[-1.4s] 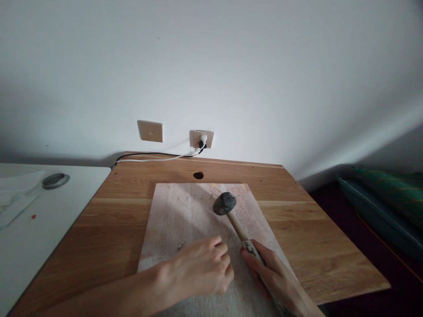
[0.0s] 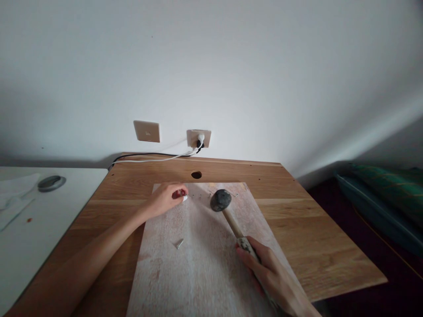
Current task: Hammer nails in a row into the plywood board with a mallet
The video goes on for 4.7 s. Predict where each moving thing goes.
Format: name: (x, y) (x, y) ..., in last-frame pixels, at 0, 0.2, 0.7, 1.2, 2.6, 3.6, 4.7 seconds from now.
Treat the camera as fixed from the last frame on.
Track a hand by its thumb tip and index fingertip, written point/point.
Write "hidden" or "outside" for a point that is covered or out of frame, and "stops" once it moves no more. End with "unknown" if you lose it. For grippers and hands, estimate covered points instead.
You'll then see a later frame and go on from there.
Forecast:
rubber mallet with wooden handle: (239, 234) (226, 226) (208, 219) (209, 220) (226, 240) (225, 239) (198, 222)
small metal nail: (176, 245) (176, 245) (176, 245) (176, 245) (179, 229) (175, 197) (174, 195)
left hand: (181, 197)/(186, 197) (181, 198)/(188, 193) (178, 198)/(188, 188) (178, 198)/(188, 188) (178, 225)/(183, 228) (175, 198)/(177, 198) (170, 200)/(177, 188)
right hand: (236, 246)/(243, 264) (222, 235)/(228, 250) (205, 229)/(215, 242) (207, 230)/(215, 244) (225, 254)/(227, 269) (223, 252)/(228, 266) (196, 232)/(204, 239)

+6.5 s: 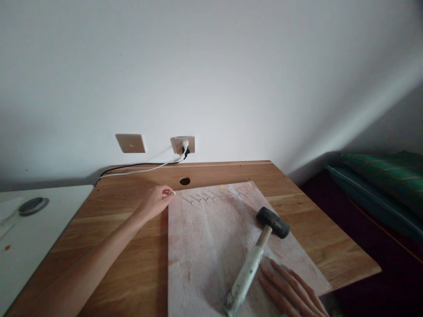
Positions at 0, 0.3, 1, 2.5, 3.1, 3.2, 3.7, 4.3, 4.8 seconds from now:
plywood board: (228, 241) (273, 236) (287, 228) stops
left hand: (173, 194)/(174, 195) (210, 187)/(210, 183) (207, 192)/(204, 189) (207, 195)/(203, 188) (207, 193)/(202, 196) (206, 193)/(202, 196) (206, 192)/(204, 194) (208, 203)/(206, 191) (209, 200)/(207, 191)

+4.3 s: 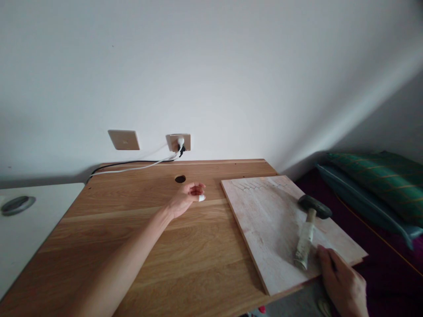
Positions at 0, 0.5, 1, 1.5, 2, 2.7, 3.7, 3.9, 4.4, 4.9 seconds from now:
left hand: (206, 200)/(204, 189) (206, 197)/(204, 188) (206, 193)/(203, 191) (206, 193)/(202, 192) (204, 190)/(202, 192) (206, 194)/(203, 189) (207, 197)/(203, 189) (207, 195)/(204, 188) (204, 187)/(203, 189) (205, 187)/(201, 191)
right hand: (317, 253)/(316, 258) (316, 252)/(316, 259) (317, 252)/(316, 257) (317, 252)/(316, 258) (316, 251)/(317, 261) (317, 252)/(316, 259) (317, 251)/(317, 259) (317, 252)/(316, 259) (317, 251)/(317, 259) (328, 254)/(328, 257)

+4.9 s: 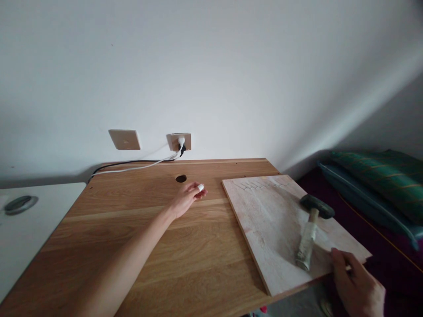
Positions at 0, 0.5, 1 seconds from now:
left hand: (205, 186)/(202, 190) (225, 190)/(223, 181) (235, 191)/(230, 181)
right hand: (330, 254)/(330, 257) (361, 244)/(368, 245) (361, 245)/(363, 246)

